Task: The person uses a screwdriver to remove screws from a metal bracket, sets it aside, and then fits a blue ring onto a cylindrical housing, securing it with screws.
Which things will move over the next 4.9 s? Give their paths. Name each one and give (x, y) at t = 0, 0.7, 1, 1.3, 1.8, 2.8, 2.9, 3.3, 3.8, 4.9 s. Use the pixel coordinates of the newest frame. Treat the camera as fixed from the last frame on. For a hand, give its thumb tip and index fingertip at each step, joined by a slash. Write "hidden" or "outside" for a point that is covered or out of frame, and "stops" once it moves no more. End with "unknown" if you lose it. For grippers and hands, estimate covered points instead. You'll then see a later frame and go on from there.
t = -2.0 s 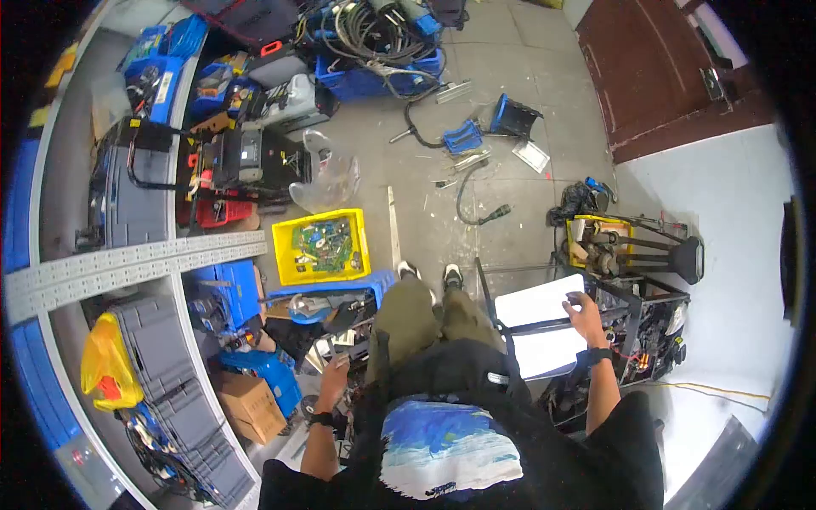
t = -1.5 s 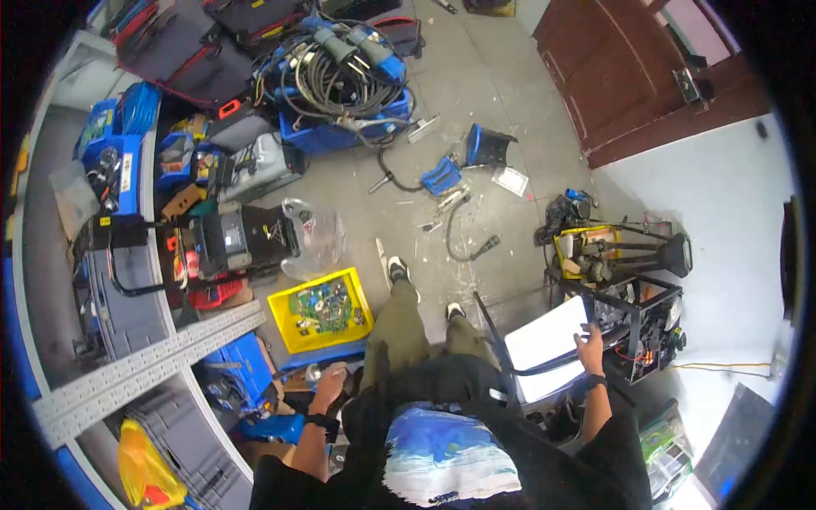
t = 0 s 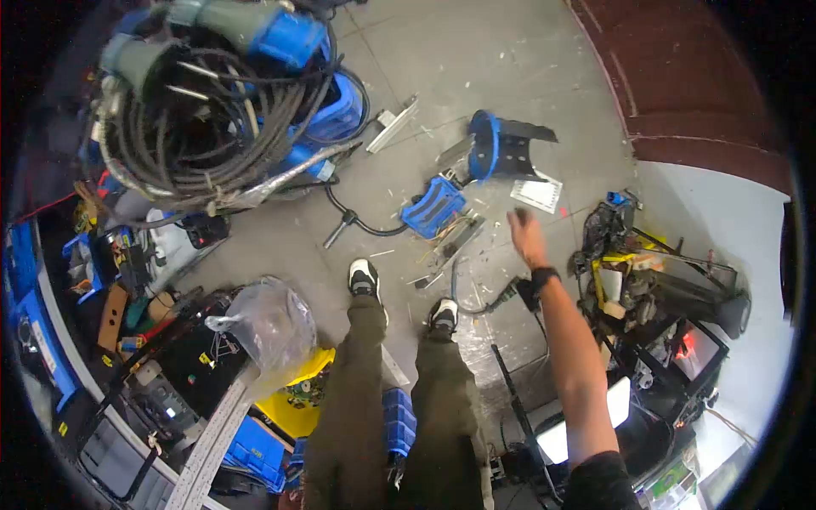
black perforated curved housing with blue ring: (506, 147) (517, 148) (592, 202) (700, 447) hidden outside outside outside outside outside
left hand: (314, 469)/(319, 468) (324, 451)/(327, 448) (304, 473)/(307, 468) (254, 462)/(252, 439) unknown
right hand: (507, 213)/(517, 209) (541, 142)/(534, 150) (629, 200)/(611, 219) (703, 484)/(665, 500) unknown

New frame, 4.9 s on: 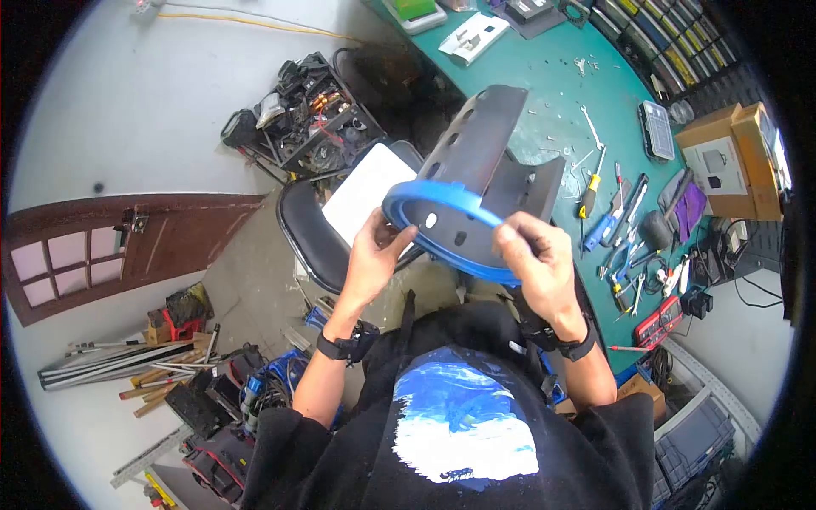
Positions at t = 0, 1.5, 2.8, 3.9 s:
black perforated curved housing with blue ring: (478, 189) (380, 141) (363, 139) (369, 129)
left hand: (413, 229)/(405, 207) (364, 203)/(365, 181) (368, 163)/(373, 152) (357, 165)/(361, 150)
right hand: (495, 233)/(493, 245) (357, 275)/(355, 236) (357, 263)/(333, 233) (405, 215)/(441, 166)

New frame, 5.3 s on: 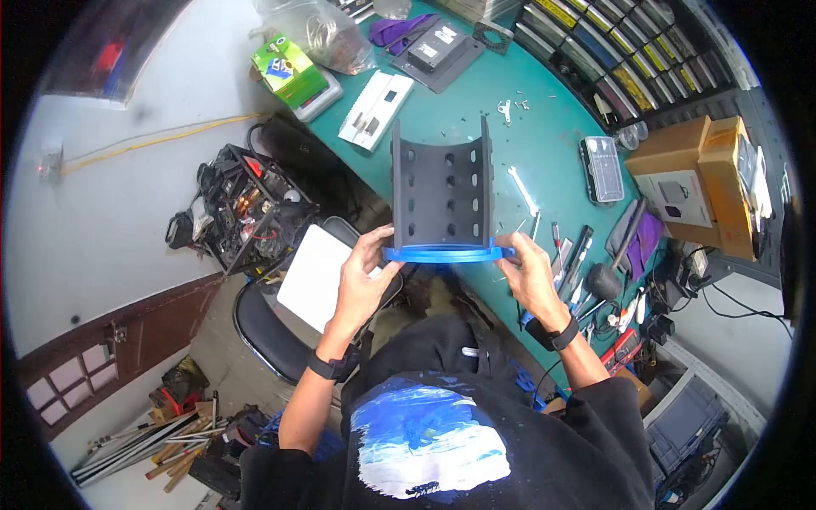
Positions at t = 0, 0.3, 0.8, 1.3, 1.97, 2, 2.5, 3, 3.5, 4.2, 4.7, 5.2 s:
black perforated curved housing with blue ring: (442, 198) (459, 183) (452, 188) (443, 197) stops
yellow and black screwdriver: hidden hidden (527, 261) (593, 264) (441, 218) (440, 220) (444, 222) (446, 222) stops
left hand: (401, 263)/(391, 231) (410, 240)/(402, 224) (401, 229)/(395, 214) (404, 237)/(403, 217) (409, 238)/(409, 215) stops
right hand: (497, 259)/(500, 246) (501, 251)/(506, 238) (513, 277)/(538, 261) (599, 279)/(606, 265) (469, 216)/(454, 200) (467, 217)/(452, 202) (469, 220)/(454, 206) (469, 220)/(457, 203) (450, 219)/(469, 200) (468, 219)/(469, 203) (468, 217)/(467, 197) (461, 221)/(464, 203)

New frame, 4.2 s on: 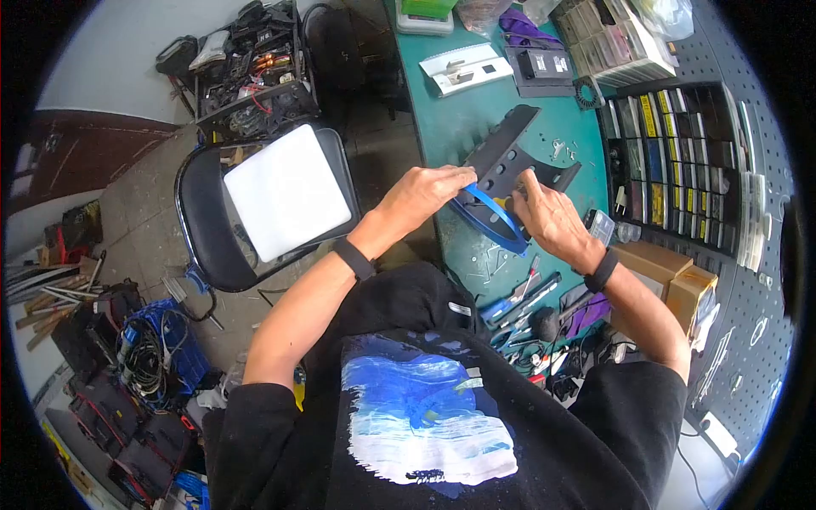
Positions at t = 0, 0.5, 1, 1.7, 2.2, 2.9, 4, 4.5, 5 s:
black perforated curved housing with blue ring: (506, 176) (508, 177) (508, 177) (512, 178) (515, 178) (515, 179) (495, 188) (510, 179) (516, 174)
yellow and black screwdriver: (502, 203) (500, 199) (505, 202) (506, 204) (503, 200) (502, 200) (519, 175) (521, 210) (512, 206)
right hand: (516, 208)/(523, 197) (515, 207)/(523, 191) (511, 206)/(518, 194) (512, 210)/(521, 198) (514, 209)/(520, 196) (513, 204)/(525, 194) (508, 189)/(518, 167) (508, 204)/(517, 183) (510, 204)/(519, 187)

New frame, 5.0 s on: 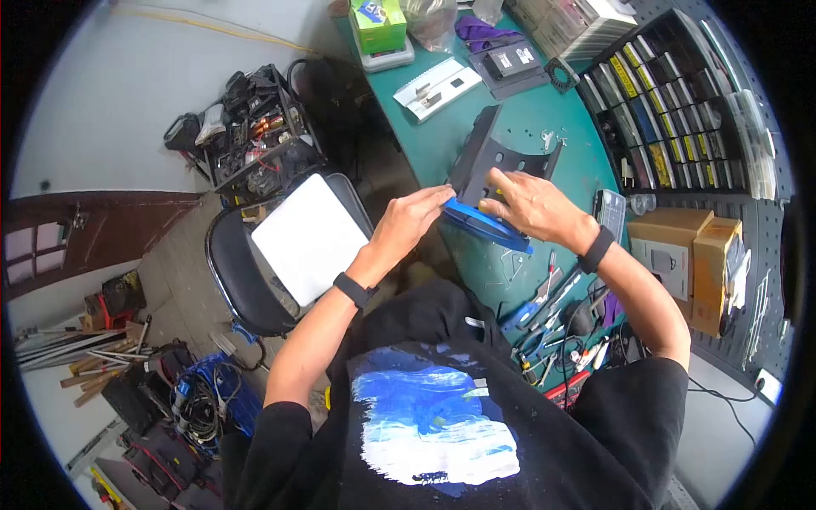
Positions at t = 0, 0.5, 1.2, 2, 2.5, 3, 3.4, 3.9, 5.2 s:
black perforated curved housing with blue ring: (495, 177) (493, 174) (495, 175) (483, 172) stops
left hand: (442, 208)/(451, 192) (439, 208)/(449, 190) (457, 229)/(461, 216) (463, 212)/(466, 204) (464, 211)/(468, 201) (468, 214)/(472, 208) (467, 218)/(470, 208) (465, 221)/(467, 210) (464, 223)/(469, 200)

